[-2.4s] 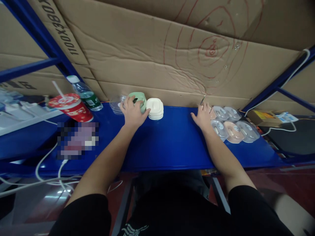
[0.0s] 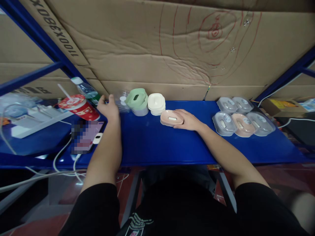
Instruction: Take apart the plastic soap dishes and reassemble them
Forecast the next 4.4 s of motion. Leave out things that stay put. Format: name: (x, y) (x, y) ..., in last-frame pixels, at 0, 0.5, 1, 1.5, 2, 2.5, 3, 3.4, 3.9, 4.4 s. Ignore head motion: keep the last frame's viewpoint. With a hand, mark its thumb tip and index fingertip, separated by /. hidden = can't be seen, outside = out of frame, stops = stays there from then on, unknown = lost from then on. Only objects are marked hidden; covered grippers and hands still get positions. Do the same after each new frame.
pink slotted soap dish tray: (172, 118) (171, 116) (172, 116) (138, 85) (135, 93) (135, 95) stops
cream soap dish base: hidden hidden (172, 128) (171, 126) (172, 125) (171, 124) (172, 122) (169, 104) (156, 100) (157, 99)
right hand: (173, 128)/(172, 112) (175, 122)/(171, 110) (176, 119)/(173, 110) (174, 124)/(174, 117) (178, 123)/(181, 122) (179, 122)/(175, 119) (181, 121)/(175, 116) (177, 108)/(174, 105) (162, 101)/(165, 96) (195, 110)/(201, 102)

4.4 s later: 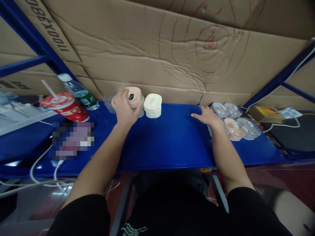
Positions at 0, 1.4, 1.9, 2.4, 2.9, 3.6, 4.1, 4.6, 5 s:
clear plastic lid: (217, 127) (170, 122) (89, 84) (108, 99) (112, 100) stops
grey slotted soap dish tray: (217, 129) (171, 124) (173, 127) (173, 128) (173, 127) (171, 122) (168, 111) (165, 104) (127, 92)
left hand: (142, 103)/(127, 89) (167, 136)/(168, 116) (102, 90)/(77, 86) (119, 102)/(100, 92) (116, 99)/(100, 90) (164, 127)/(163, 113) (166, 124)/(163, 110) (161, 116)/(154, 105) (136, 102)/(119, 92)
right hand: (190, 114)/(196, 106) (167, 136)/(165, 113) (172, 122)/(176, 104) (172, 122)/(171, 110) (171, 126)/(169, 119) (171, 135)/(168, 118) (173, 121)/(175, 107) (175, 117)/(176, 104) (173, 134)/(170, 118)

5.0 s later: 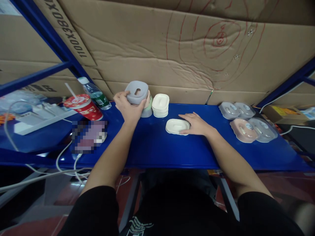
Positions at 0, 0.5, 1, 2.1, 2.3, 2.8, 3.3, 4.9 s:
cream soap dish base: (177, 127) (176, 125) (175, 125) (159, 98) stops
clear plastic lid: (229, 109) (229, 109) (229, 109) (229, 109) (229, 109) (229, 109) (229, 109) (186, 114)
grey slotted soap dish tray: (229, 111) (229, 111) (229, 111) (229, 111) (229, 111) (229, 111) (229, 111) (187, 118)
left hand: (145, 102)/(129, 92) (148, 103)/(130, 88) (148, 102)/(130, 88) (146, 101)/(131, 89) (147, 100)/(134, 90) (147, 101)/(131, 89) (147, 101)/(129, 88) (163, 113)/(158, 99)
right hand: (180, 134)/(178, 117) (178, 133)/(178, 120) (184, 136)/(178, 125) (157, 108)/(162, 106) (157, 108)/(160, 107) (157, 109)/(161, 97) (156, 109)/(163, 94) (188, 119)/(186, 109)

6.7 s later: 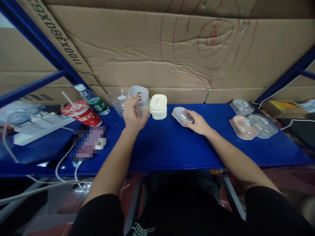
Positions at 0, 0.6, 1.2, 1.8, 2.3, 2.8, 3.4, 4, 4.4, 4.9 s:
grey slotted soap dish tray: (183, 116) (176, 121) (176, 120) (138, 89) stops
cream soap dish base: hidden (177, 132) (174, 135) (175, 131) (175, 132) (177, 127) (158, 96) (159, 99) stops
clear plastic lid: (245, 126) (245, 126) (245, 126) (245, 126) (245, 126) (245, 126) (245, 126) (245, 126) (245, 126) (215, 116)
pink slotted soap dish tray: (245, 128) (245, 128) (245, 128) (245, 128) (245, 128) (245, 128) (245, 128) (245, 128) (245, 128) (215, 118)
left hand: (152, 110)/(141, 97) (175, 135)/(173, 112) (168, 125)/(167, 107) (147, 98)/(129, 85) (148, 100)/(128, 86) (149, 101)/(128, 88) (148, 102)/(131, 89) (152, 103)/(137, 91) (179, 126)/(181, 121) (179, 132)/(180, 120)
right hand: (182, 123)/(183, 110) (180, 129)/(176, 115) (186, 134)/(190, 102) (179, 137)/(179, 111) (183, 143)/(174, 123) (186, 137)/(187, 130) (154, 105)/(159, 103) (166, 105)/(172, 93) (211, 106)/(219, 102) (191, 116)/(194, 101)

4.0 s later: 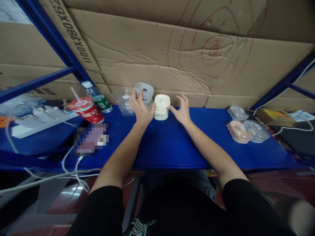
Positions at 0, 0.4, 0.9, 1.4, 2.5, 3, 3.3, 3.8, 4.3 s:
clear plastic lid: (240, 130) (240, 130) (214, 119) (186, 121) (127, 84) (126, 94) (125, 98) stops
pink slotted soap dish tray: (240, 132) (240, 132) (214, 121) (186, 123) (182, 126) (183, 126) (181, 126) (181, 124) (180, 123)
left hand: (155, 104)/(142, 92) (180, 127)/(182, 123) (179, 133)/(180, 122) (179, 133)/(179, 116) (119, 96)/(111, 84) unknown
right hand: (168, 107)/(175, 96) (210, 110)/(217, 107) (191, 118)/(194, 104) (187, 131)/(185, 116) (185, 121)/(184, 109) (183, 122)/(182, 112) (179, 132)/(179, 115) (179, 135)/(180, 113) (179, 133)/(181, 113)

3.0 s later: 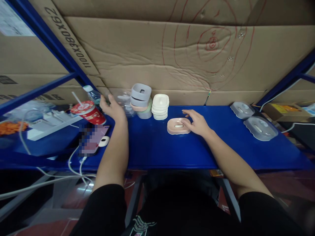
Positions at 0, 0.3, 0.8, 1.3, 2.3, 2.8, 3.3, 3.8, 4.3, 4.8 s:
pink slotted soap dish tray: (179, 126) (179, 126) (178, 123) (177, 122) (179, 117) (179, 118) (176, 115) (183, 106) (192, 103) (184, 117)
cream soap dish base: hidden hidden hidden hidden (176, 124) (178, 126) (178, 123) (171, 118) (161, 102) (158, 102)
right hand: (182, 121)/(180, 112) (178, 131)/(178, 115) (178, 134)/(179, 112) (178, 132)/(179, 112) (181, 125)/(182, 111) (182, 121)/(183, 109) (181, 124)/(182, 109) (194, 113)/(187, 107) (207, 102)/(193, 101) (201, 102)/(188, 111)

